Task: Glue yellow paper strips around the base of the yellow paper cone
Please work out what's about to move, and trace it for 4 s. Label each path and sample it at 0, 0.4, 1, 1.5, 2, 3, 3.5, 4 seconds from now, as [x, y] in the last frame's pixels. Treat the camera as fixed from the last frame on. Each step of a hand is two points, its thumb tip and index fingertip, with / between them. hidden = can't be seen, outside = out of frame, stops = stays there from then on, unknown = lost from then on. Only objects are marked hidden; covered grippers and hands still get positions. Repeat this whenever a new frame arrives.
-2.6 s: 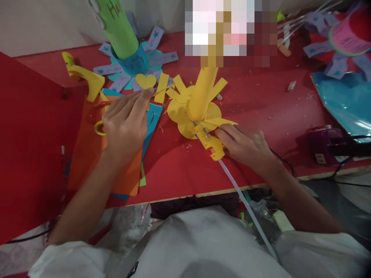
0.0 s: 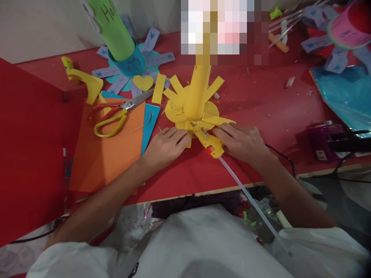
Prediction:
yellow paper cone with flower-shaped base: [198, 88] [198, 88] [198, 88] [198, 88] [198, 88] [198, 88] [203, 78] [201, 60]
yellow hot glue gun: [210, 141] [208, 141] [205, 140] [209, 140] [213, 143] [218, 145] [218, 150] [218, 155]
yellow paper strip: [188, 134] [189, 137] [189, 137] [189, 136] [187, 139] [187, 138] [191, 140] [215, 119]
left hand: [184, 139]/[186, 139] [184, 146]/[187, 144] [186, 148]/[187, 144] [185, 148]/[187, 143] [173, 140]/[186, 139] [167, 95]/[166, 57] [217, 72]/[212, 61] outside
right hand: [221, 135]/[216, 136] [220, 134]/[215, 136] [217, 133]/[215, 137] [220, 133]/[218, 135] [226, 136]/[220, 137] [226, 137]/[219, 135] [226, 140]/[218, 140] [226, 145]/[218, 143]

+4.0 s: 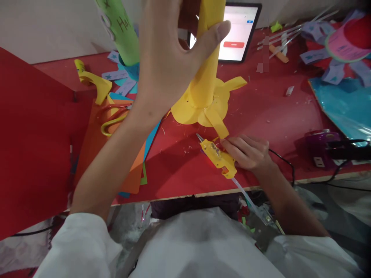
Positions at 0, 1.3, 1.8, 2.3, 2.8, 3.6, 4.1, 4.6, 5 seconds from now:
yellow paper cone with flower-shaped base: [206, 68] [208, 92] stops
yellow hot glue gun: [219, 158] [217, 141] [216, 139] [212, 140] [212, 139] [209, 140] [216, 140] [221, 140] [223, 140]
yellow paper strip: hidden hidden [192, 132] [189, 134] [190, 133] [190, 134] [190, 132] [190, 126] [183, 130]
right hand: [227, 148]/[219, 146] [225, 138]/[223, 138] [225, 136]/[225, 138] [220, 136]/[223, 138] [223, 134]/[225, 139] [217, 137]/[220, 139] [226, 136]/[229, 141] [227, 138]/[223, 133] [227, 137]/[223, 133]

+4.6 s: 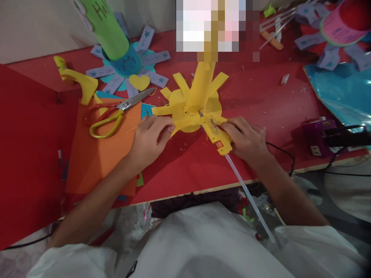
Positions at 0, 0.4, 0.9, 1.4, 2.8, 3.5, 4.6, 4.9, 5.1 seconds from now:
yellow hot glue gun: [217, 135] [220, 135] [221, 135] [223, 136] [209, 136] [210, 136] [212, 135] [206, 133] [203, 133]
yellow paper strip: [184, 123] [178, 127] [179, 119] [185, 113] [189, 131] stops
left hand: [172, 127]/[172, 128] [165, 131]/[175, 131] [167, 124]/[172, 127] [172, 122]/[180, 124] [181, 136]/[190, 134] stops
right hand: [223, 132]/[219, 127] [223, 132]/[219, 128] [223, 134]/[221, 128] [228, 132]/[221, 126] [216, 134]/[216, 132] [220, 135]/[219, 133] [223, 135]/[219, 131] [220, 133]/[215, 130] [217, 132]/[211, 129]

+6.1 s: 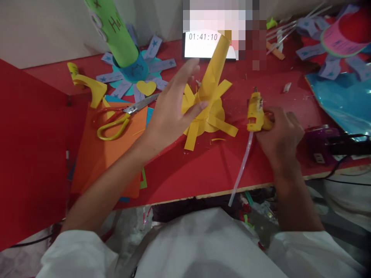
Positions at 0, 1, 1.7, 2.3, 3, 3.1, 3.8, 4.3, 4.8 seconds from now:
yellow paper cone with flower-shaped base: [211, 81] [204, 47] [269, 50] [271, 46] [193, 81] [187, 85] [181, 79] [175, 73] [179, 79]
yellow paper strip: [223, 127] [209, 107] [227, 116] [226, 123] [199, 123] [197, 125] [198, 117] [199, 109] [200, 112]
yellow paper strip: [192, 135] [184, 126] [214, 110] [209, 116] [185, 142] [186, 143] [187, 137] stops
short yellow paper strip: [172, 99] [172, 99] [172, 99] [176, 104] [127, 101] [124, 101] [65, 98] stops
white pen: hidden hidden hidden hidden hidden hidden [210, 90] [226, 106] [204, 116]
left hand: [207, 100]/[205, 60] [215, 39]/[205, 43] [182, 131]/[181, 107] [174, 113]/[177, 113] [82, 83]/[68, 59] [100, 83]/[85, 55] unknown
right hand: [257, 122]/[261, 112] [245, 102]/[255, 74] [261, 55]/[263, 52] [260, 61]/[257, 54] [186, 106]/[185, 88] [185, 106]/[183, 89] [207, 96]/[202, 84] [216, 109]/[211, 106] [191, 118]/[193, 119]

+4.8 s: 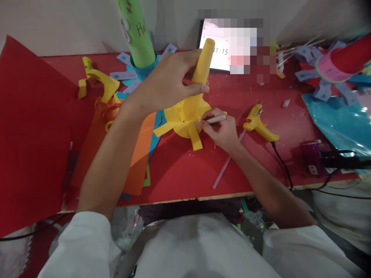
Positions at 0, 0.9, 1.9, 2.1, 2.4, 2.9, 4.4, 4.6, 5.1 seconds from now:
white pen: [213, 120] [212, 119] [211, 126] [219, 123] [212, 128] [211, 128] [216, 131] [216, 131] [214, 136]
left hand: [206, 87]/[201, 83] [205, 90]/[199, 84] [206, 88]/[197, 83] [204, 91]/[198, 82] [203, 93]/[197, 83] [177, 120]/[165, 123] [179, 142]/[189, 142] [180, 144]/[190, 143] [181, 144]/[192, 143]
right hand: [201, 121]/[202, 122] [201, 123]/[202, 123] [202, 129]/[204, 130] [206, 126]/[209, 129] [202, 132]/[204, 134] [199, 134]/[202, 135] [206, 134]/[207, 136] [206, 134]/[207, 136] [204, 139]/[205, 141]

